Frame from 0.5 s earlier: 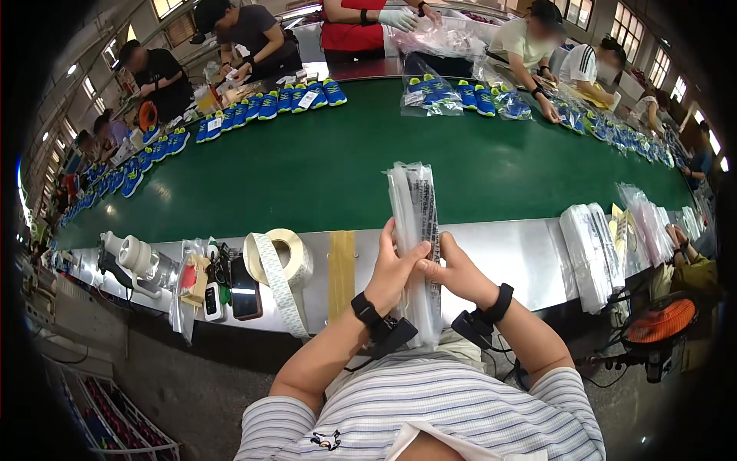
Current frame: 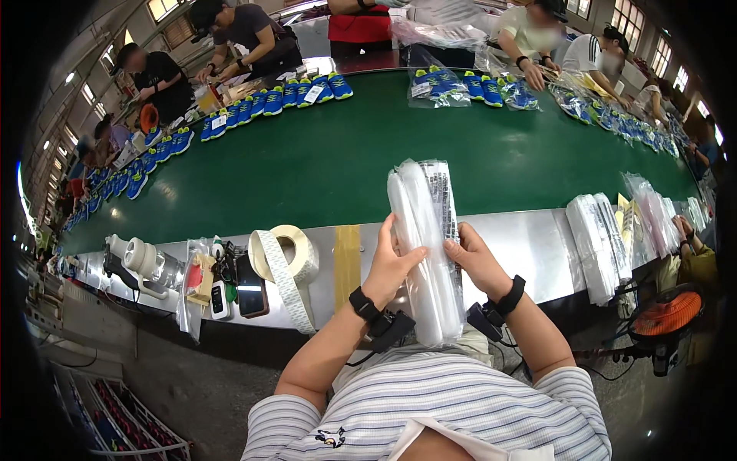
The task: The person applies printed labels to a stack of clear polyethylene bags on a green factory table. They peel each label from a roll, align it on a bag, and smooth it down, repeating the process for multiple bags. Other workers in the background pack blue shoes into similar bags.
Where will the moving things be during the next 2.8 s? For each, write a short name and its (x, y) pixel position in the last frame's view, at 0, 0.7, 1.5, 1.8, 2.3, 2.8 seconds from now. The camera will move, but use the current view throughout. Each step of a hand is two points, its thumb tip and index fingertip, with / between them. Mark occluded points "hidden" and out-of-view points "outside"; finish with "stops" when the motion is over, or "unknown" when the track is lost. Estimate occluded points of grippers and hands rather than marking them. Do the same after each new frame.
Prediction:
stack of clear plastic bags: (427, 254) (415, 265) (426, 269) stops
left hand: (425, 249)/(393, 218) (411, 265)/(387, 233) (389, 268)/(379, 245) (393, 269)/(382, 247) (397, 272)/(380, 247) (444, 310)/(452, 290)
right hand: (443, 242)/(443, 236) (417, 261)/(425, 249) (459, 246)/(454, 239) (459, 250)/(465, 249) stops

